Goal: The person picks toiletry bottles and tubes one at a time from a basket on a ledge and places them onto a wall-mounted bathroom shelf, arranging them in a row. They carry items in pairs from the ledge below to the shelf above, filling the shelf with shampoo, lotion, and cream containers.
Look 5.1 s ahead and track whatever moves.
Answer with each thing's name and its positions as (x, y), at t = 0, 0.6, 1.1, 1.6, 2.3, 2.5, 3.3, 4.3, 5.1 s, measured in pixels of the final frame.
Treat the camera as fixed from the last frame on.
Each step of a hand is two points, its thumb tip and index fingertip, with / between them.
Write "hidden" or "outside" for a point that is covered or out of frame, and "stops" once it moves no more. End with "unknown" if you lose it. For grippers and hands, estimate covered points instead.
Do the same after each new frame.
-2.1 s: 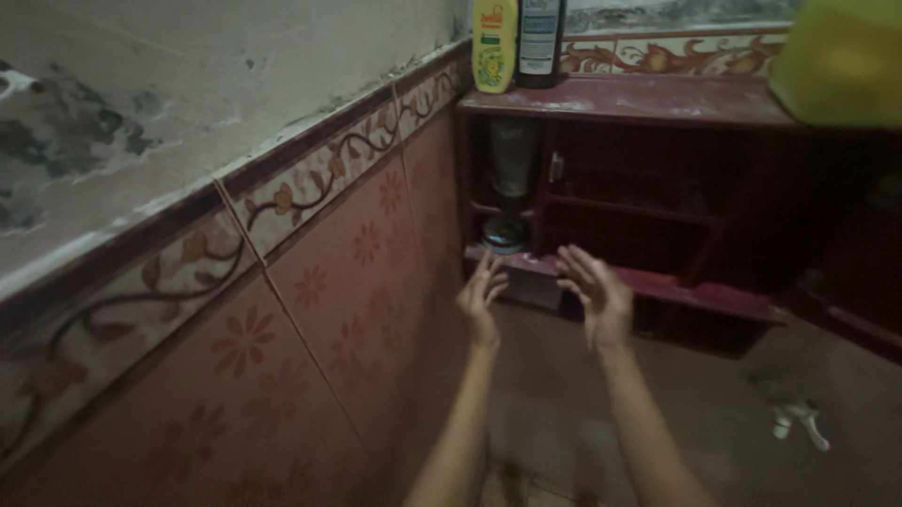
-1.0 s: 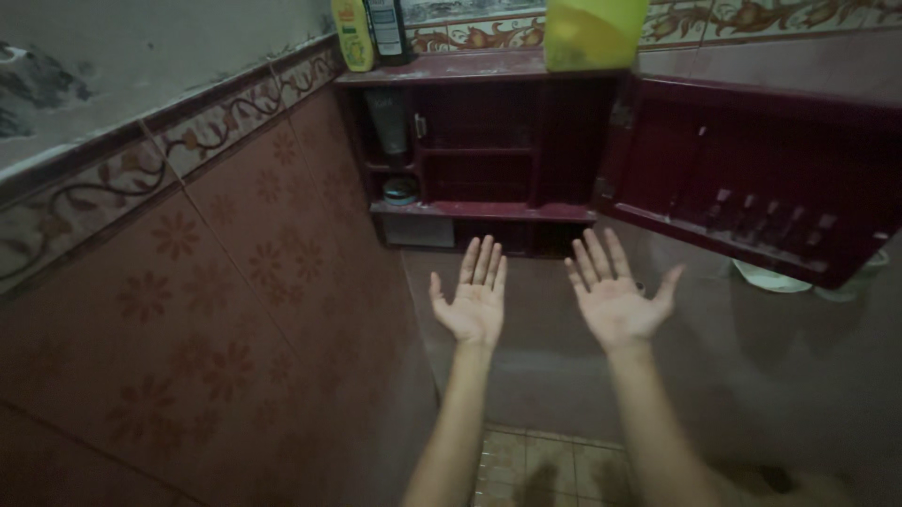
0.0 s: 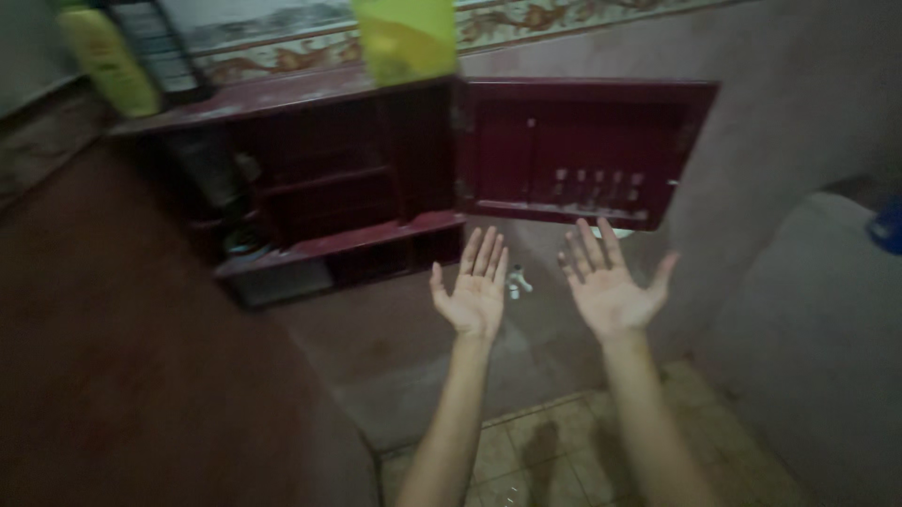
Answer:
left hand: (434, 263)/(479, 231) (599, 254)/(661, 235) (793, 307)/(893, 307) outside outside outside outside outside outside
right hand: (681, 254)/(600, 220) outside/(812, 271) outside outside unknown

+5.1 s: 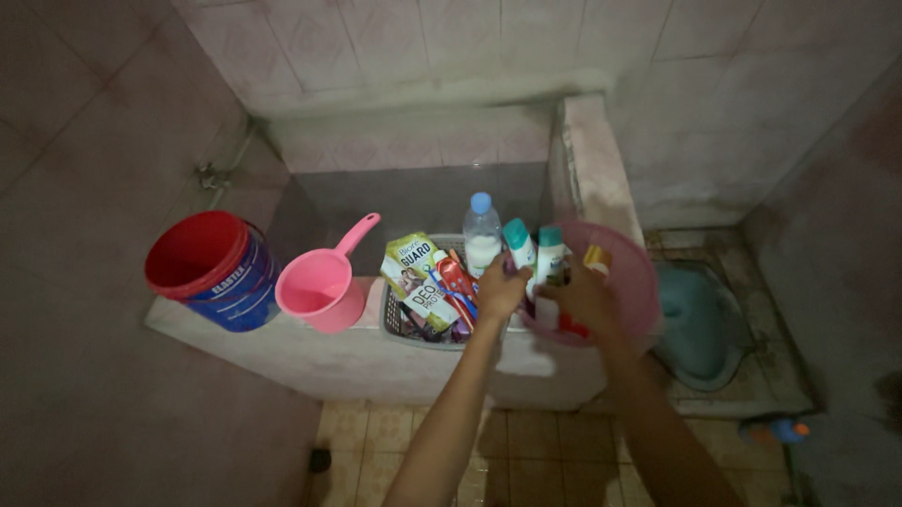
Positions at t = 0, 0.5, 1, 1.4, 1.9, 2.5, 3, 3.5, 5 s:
white shampoo bottle with open teal flip cap: (523, 255) (527, 250) (531, 248) (524, 240) (505, 259) (475, 281) (407, 336) (301, 421) outside
white shampoo bottle with closed teal cap: (550, 272) (553, 264) (555, 272) (576, 250) (575, 253) (527, 271) (458, 316) (359, 411) outside
left hand: (528, 268)/(514, 252) (538, 251)/(523, 247) (542, 249)/(526, 243) (524, 235)/(507, 224) (494, 238)/(506, 236) (471, 278)/(481, 273) (376, 348)/(400, 335) (256, 466)/(282, 441) unknown
right hand: (539, 290)/(558, 259) (537, 284)/(558, 254) (541, 290)/(561, 263) (557, 266)/(577, 239) (556, 273)/(582, 210) (529, 292)/(518, 267) (463, 345)/(450, 308) (360, 457)/(339, 423) outside

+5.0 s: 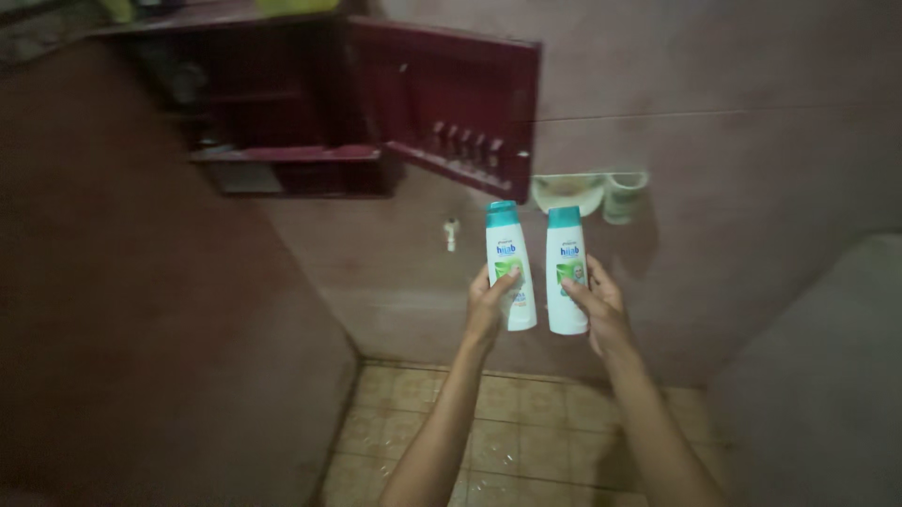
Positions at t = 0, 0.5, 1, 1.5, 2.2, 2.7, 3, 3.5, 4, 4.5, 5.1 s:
white shampoo bottle with open teal flip cap: (510, 268) (394, 276) (306, 239) (276, 200) (190, 134) (116, 72) (102, 37) (102, 2) outside outside outside
white shampoo bottle with closed teal cap: (567, 270) (450, 268) (358, 227) (320, 191) (239, 136) (150, 76) (130, 41) (119, 5) outside outside outside
left hand: (514, 271)/(517, 261) (402, 282)/(406, 272) (316, 245)/(320, 237) (284, 205)/(287, 199) (197, 139)/(196, 131) (122, 78)/(124, 66) (108, 46)/(110, 32) (105, 11)/outside outside outside (154, 7)/outside
right hand: (567, 283)/(570, 255) (455, 281)/(457, 251) (365, 237)/(362, 213) (327, 200)/(320, 179) (248, 149)/(243, 126) (159, 91)/(161, 63) (141, 58)/(143, 29) (131, 25)/outside outside outside outside

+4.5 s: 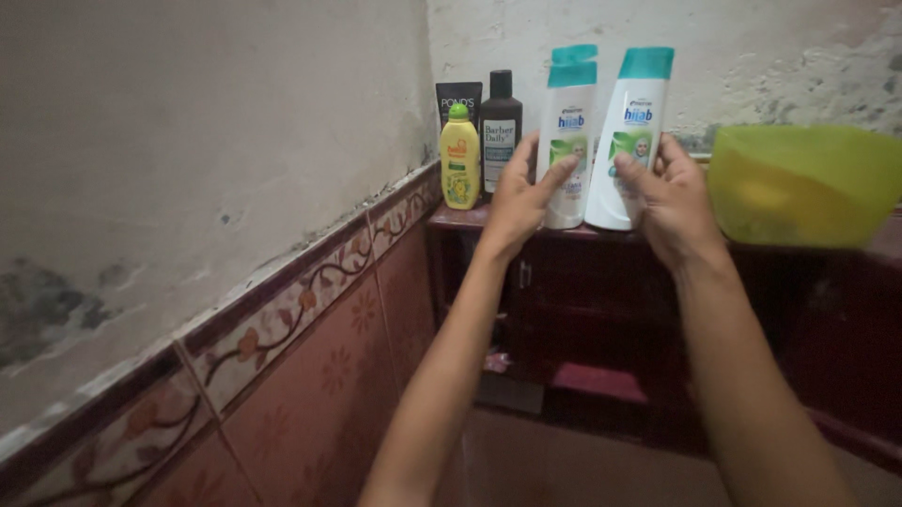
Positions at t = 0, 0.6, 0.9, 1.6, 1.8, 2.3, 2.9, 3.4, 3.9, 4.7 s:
white shampoo bottle with open teal flip cap: (568, 138) (570, 140) (567, 137) (553, 138) (554, 133) (552, 132) (545, 132) (544, 134) (546, 149) (546, 149)
white shampoo bottle with closed teal cap: (630, 139) (627, 142) (621, 137) (609, 135) (608, 131) (605, 132) (599, 133) (595, 132) (597, 150) (597, 150)
left hand: (574, 160)/(566, 131) (564, 208)/(539, 150) (556, 203)/(533, 156) (590, 239)/(545, 194) (591, 236)/(542, 194) (587, 232)/(550, 193) (588, 227)/(544, 191) (585, 238)/(546, 194) (510, 263)/(532, 217) (490, 377)/(548, 325)
right hand: (621, 156)/(624, 133) (612, 202)/(618, 162) (605, 197)/(612, 171) (591, 193)/(604, 171) (589, 191)/(605, 169) (585, 192)/(604, 166) (581, 191)/(600, 166) (596, 198)/(612, 164) (749, 217)/(672, 186) outside/(779, 328)

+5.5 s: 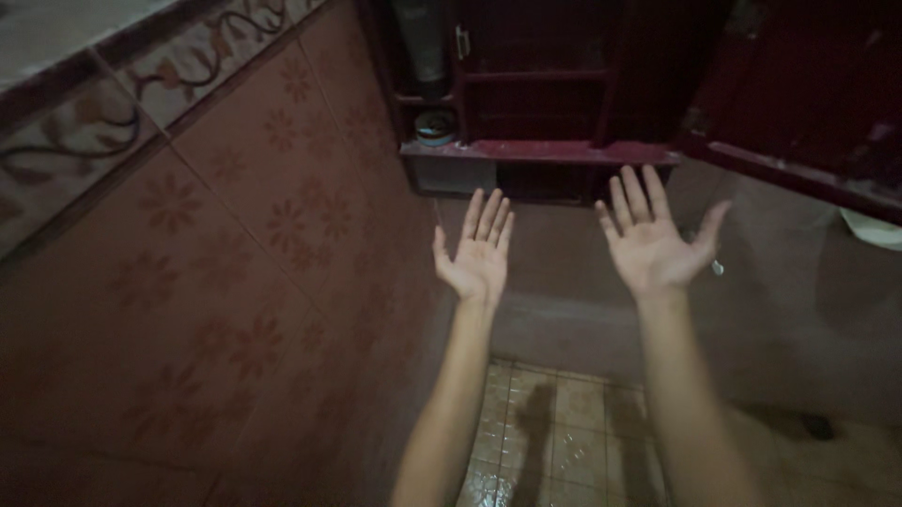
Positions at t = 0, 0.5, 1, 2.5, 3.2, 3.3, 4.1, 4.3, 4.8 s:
left hand: (435, 227)/(480, 192) (448, 254)/(491, 228) (472, 277)/(516, 257) outside outside outside unknown
right hand: (730, 204)/(644, 168) (713, 268)/(641, 229) (720, 323)/(654, 275) outside unknown

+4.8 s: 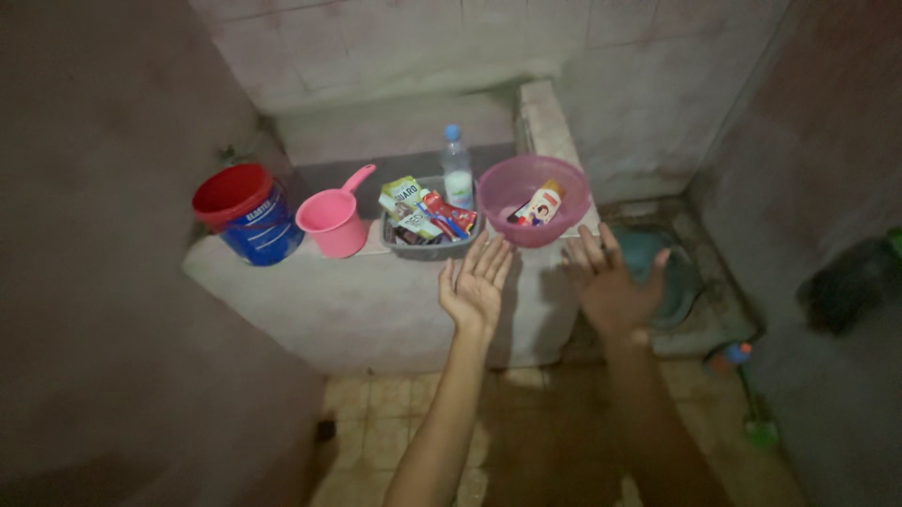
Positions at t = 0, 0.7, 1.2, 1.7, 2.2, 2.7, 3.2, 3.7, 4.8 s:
cream and red bottle with gold cap: (540, 207) (540, 207) (540, 207) (539, 206) (541, 209) (542, 181) (549, 166) (555, 161) (532, 147)
small dark bottle with white label: (517, 215) (517, 215) (517, 215) (517, 215) (515, 213) (518, 212) (522, 209) (522, 167) (501, 166)
left hand: (447, 259)/(486, 234) (501, 190)/(513, 184) (505, 156)/(511, 152) (524, 176)/(525, 169) (528, 199)/(531, 194) (525, 205)/(533, 193) (529, 206)/(525, 201) (526, 166)/(523, 167) (501, 148)/(498, 148)
right hand: (670, 254)/(598, 223) (652, 181)/(597, 164) (625, 139)/(584, 128) (537, 185)/(549, 188) (528, 203)/(559, 177) (526, 173)/(557, 150) (534, 156)/(561, 142) (540, 150)/(559, 145) (526, 142)/(526, 128)

